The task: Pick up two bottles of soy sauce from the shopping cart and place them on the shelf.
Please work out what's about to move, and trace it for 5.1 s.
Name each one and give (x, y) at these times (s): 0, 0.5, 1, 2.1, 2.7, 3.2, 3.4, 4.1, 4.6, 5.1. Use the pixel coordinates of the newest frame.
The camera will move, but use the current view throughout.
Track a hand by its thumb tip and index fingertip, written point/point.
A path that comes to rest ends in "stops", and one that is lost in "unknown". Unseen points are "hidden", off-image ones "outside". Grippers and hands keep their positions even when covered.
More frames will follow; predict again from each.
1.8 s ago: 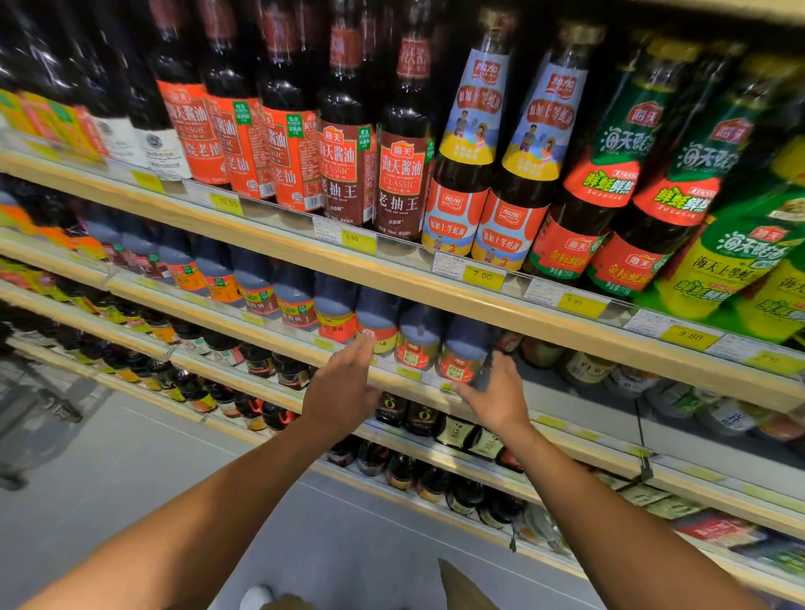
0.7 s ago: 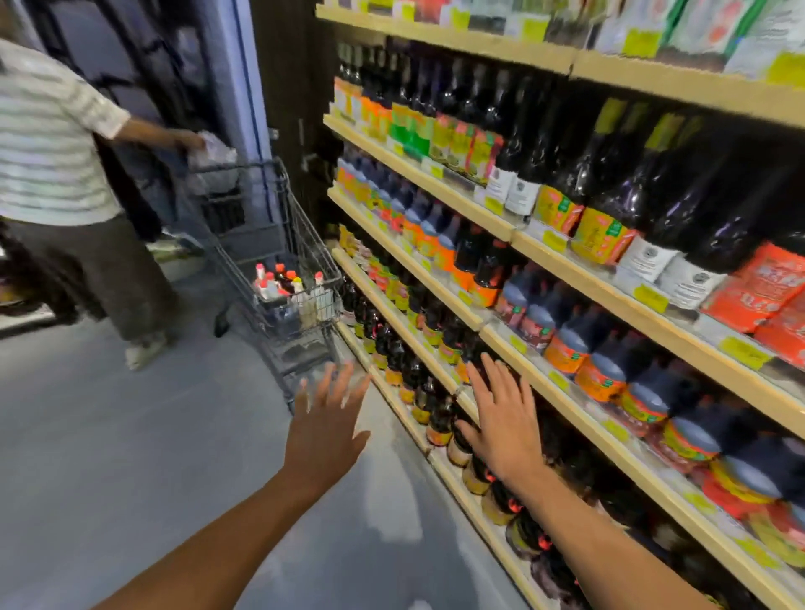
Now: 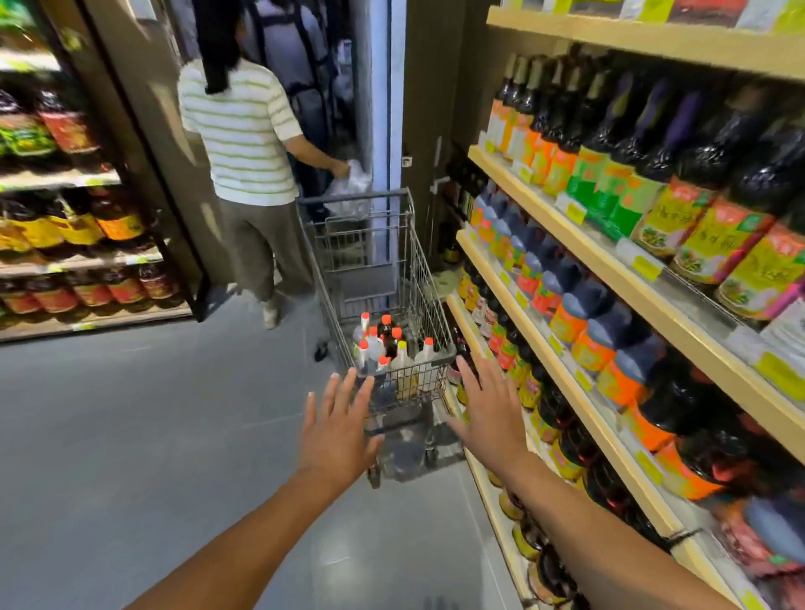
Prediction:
dark soy sauce bottle with red cap and gold-red label: (394, 345) (394, 345) (394, 345) (395, 335) (389, 262) (389, 232) (387, 240) (331, 264) (321, 280) (318, 287)
left hand: (384, 428)/(367, 370) (372, 322)/(359, 288) (369, 304)/(362, 276) (367, 306)/(363, 296) (359, 247)/(374, 268) (369, 214)/(396, 230) (372, 211)/(391, 236) (331, 233)/(340, 262) (319, 249)/(329, 275) (317, 256)/(326, 284)
right hand: (440, 419)/(462, 359) (400, 314)/(414, 277) (396, 299)/(404, 282) (398, 327)/(397, 323) (398, 246)/(395, 241) (390, 190)/(383, 193) (381, 200)/(375, 210) (387, 318)/(394, 318) (382, 323)/(389, 320) (375, 329)/(394, 321)

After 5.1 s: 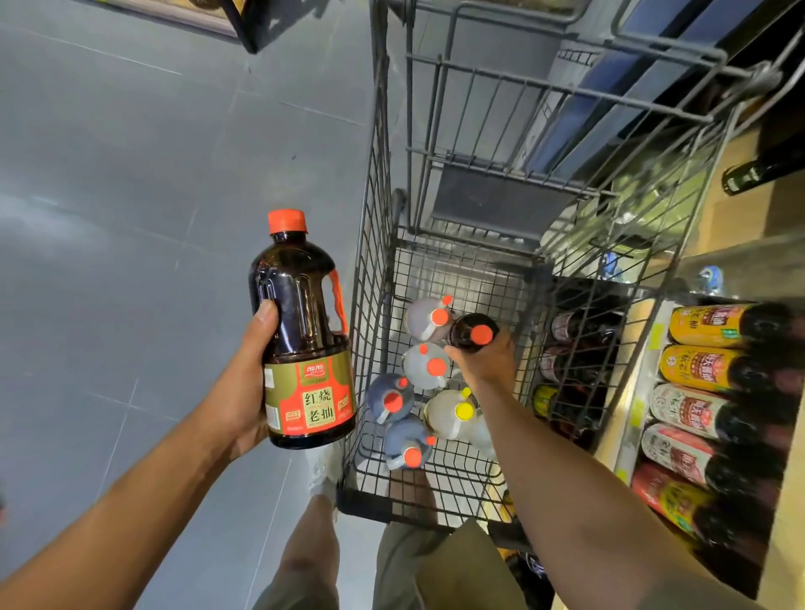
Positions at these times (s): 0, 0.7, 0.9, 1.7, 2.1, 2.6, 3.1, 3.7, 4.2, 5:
dark soy sauce bottle with red cap and gold-red label: (302, 337) (311, 322) (324, 310) (554, 316) hidden hidden hidden hidden hidden hidden
dark soy sauce bottle with red cap and gold-red label: (473, 333) (505, 323) (553, 303) outside hidden hidden hidden hidden hidden hidden
left hand: (289, 311)/(334, 322) (297, 286)/(341, 302) (311, 275)/(366, 294) (717, 194)/(632, 311) unknown
right hand: (443, 348)/(493, 331) (488, 341)/(526, 305) (545, 323)/(578, 290) unknown

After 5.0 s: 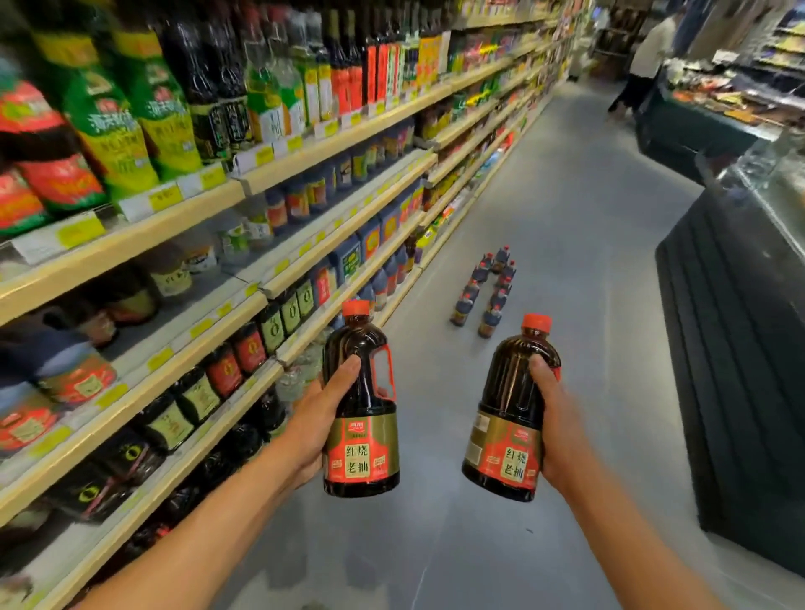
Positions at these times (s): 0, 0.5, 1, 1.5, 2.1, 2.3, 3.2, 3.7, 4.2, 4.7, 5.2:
dark soy sauce bottle with red cap and gold-red label: (360, 404) (307, 307) (252, 280) (222, 304) (178, 353) (165, 358) (134, 371) (121, 375) (106, 386) (153, 354) (187, 313)
dark soy sauce bottle with red cap and gold-red label: (514, 413) (415, 285) (333, 242) (279, 250) (217, 278) (187, 276) (171, 284) (159, 286) (122, 316) (122, 285) (122, 285)
left hand: (367, 361)/(374, 370) (302, 272)/(304, 280) (242, 248)/(251, 261) (206, 268)/(206, 291) (146, 327)/(153, 335) (130, 332)/(138, 340) (98, 346)/(111, 354) (85, 343)/(93, 362) (65, 357)/(73, 372) (128, 324)/(134, 335) (152, 287)/(150, 306)
right hand: (524, 360)/(508, 365) (421, 251)/(408, 269) (322, 216)/(315, 239) (253, 233)/(250, 260) (211, 298)/(181, 271) (198, 310)/(158, 278) (165, 285)/(174, 283) (153, 292)/(174, 276) (108, 320)/(128, 316) (158, 320)/(152, 331) (183, 321)/(178, 321)

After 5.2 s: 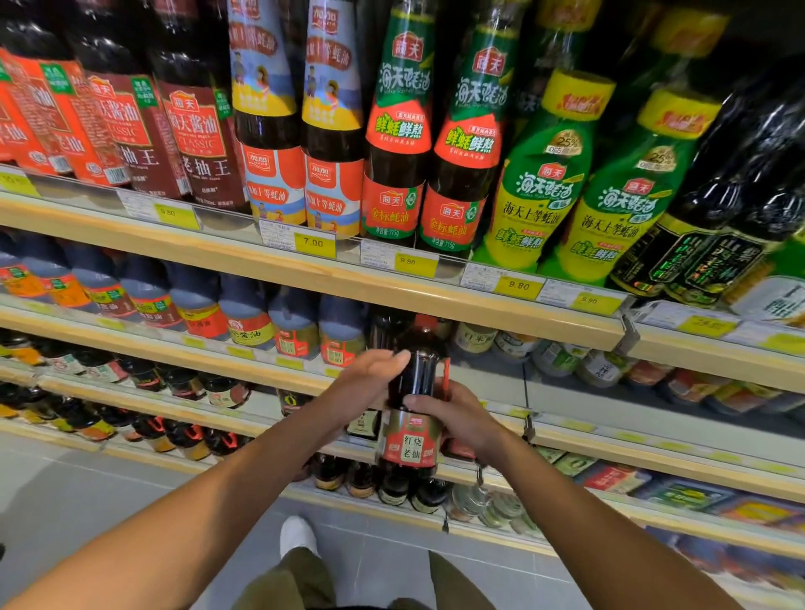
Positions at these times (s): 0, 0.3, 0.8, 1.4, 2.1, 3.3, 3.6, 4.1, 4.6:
dark soy sauce bottle with red cap and gold-red label: (415, 396) (441, 363) (441, 354) (436, 353) (437, 356) hidden hidden hidden hidden
dark soy sauce bottle with red cap and gold-red label: (387, 330) (392, 346) (392, 343) (392, 344) (390, 349) hidden hidden hidden hidden
left hand: (412, 352)/(407, 356) (397, 328)/(368, 351) (399, 330)/(355, 344) (397, 331)/(359, 348) (364, 390)/(347, 333) outside outside outside unknown
right hand: (402, 401)/(407, 390) (433, 344)/(443, 355) (429, 352)/(449, 356) (417, 364)/(438, 362) (421, 395)/(459, 346) outside outside outside outside

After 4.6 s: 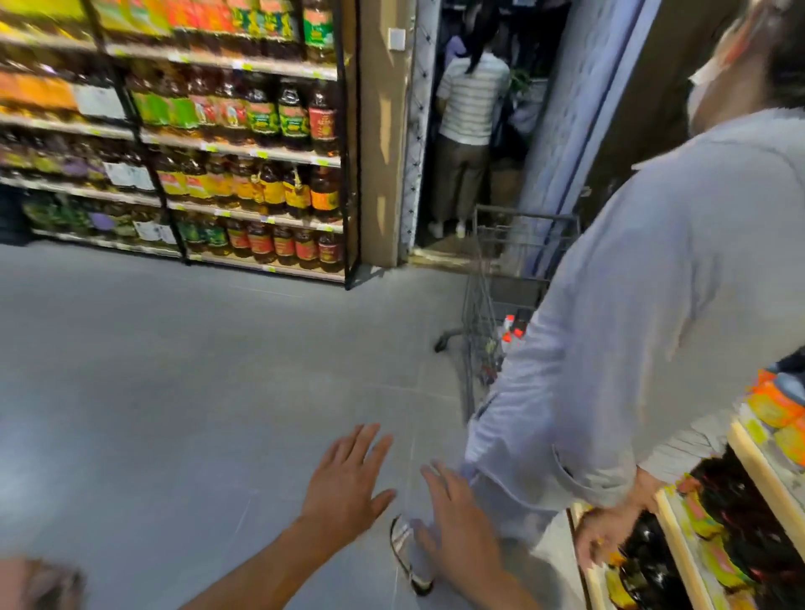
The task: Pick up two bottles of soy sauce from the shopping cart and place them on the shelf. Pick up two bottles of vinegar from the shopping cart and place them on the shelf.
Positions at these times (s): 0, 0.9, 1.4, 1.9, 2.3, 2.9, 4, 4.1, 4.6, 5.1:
clear white vinegar jug with orange-white label: hidden (505, 346) (505, 346) (505, 346) (505, 346) (505, 345) (534, 259) (527, 260) (513, 256) (515, 259)
left hand: (392, 504)/(384, 452) (367, 279)/(367, 263) (436, 254)/(446, 241) (488, 255)/(504, 246) (510, 273)/(522, 271) (498, 282)/(510, 283) (531, 251)/(543, 259) (522, 256)/(535, 256) (516, 245)/(522, 249) (520, 251)/(524, 252)
right hand: (415, 516)/(424, 468) (404, 294)/(420, 279) (475, 279)/(492, 273) (518, 298)/(534, 301) (523, 314)/(524, 317) (512, 334)/(513, 335) (564, 232)/(564, 238) (563, 234)/(557, 242) (501, 311)/(505, 321) (521, 304)/(522, 307)

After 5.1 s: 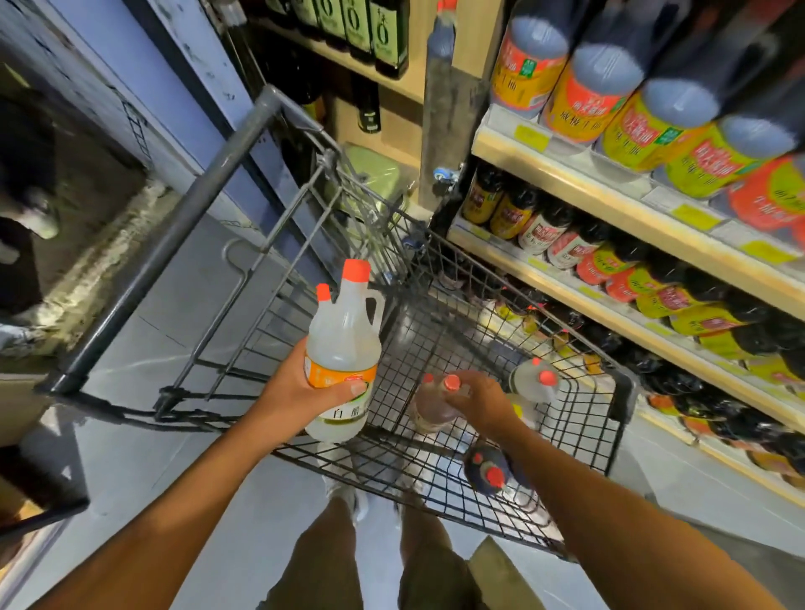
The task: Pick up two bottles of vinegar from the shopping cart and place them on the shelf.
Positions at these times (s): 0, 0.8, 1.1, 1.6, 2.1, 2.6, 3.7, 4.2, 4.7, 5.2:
clear white vinegar jug with orange-white label: (342, 358) (508, 357) (656, 546) outside hidden hidden hidden hidden hidden hidden
amber rice vinegar jug with yellow label: (435, 402) (652, 463) outside outside hidden hidden hidden hidden hidden hidden
left hand: (368, 391)/(347, 341) (551, 425)/(539, 345) outside/(711, 554) unknown
right hand: (441, 393)/(443, 391) outside/(801, 462) outside unknown

